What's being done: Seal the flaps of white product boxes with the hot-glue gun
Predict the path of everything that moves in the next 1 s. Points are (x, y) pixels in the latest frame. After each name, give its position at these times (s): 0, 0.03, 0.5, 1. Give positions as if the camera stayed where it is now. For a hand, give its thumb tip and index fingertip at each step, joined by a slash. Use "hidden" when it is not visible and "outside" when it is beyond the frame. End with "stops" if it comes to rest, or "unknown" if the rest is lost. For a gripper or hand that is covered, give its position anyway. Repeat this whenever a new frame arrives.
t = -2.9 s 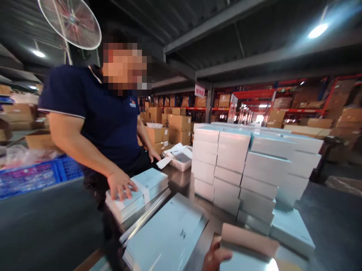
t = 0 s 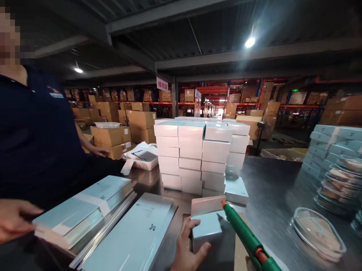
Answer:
left hand: (206, 248)/(199, 227) (206, 248)/(199, 227) (198, 242)/(194, 225) (196, 255)/(198, 233)

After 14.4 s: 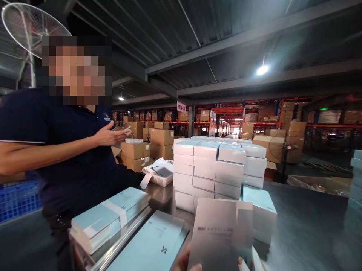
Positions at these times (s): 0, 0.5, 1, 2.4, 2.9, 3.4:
white and pale blue product box: hidden hidden outside (241, 264) (228, 264) outside

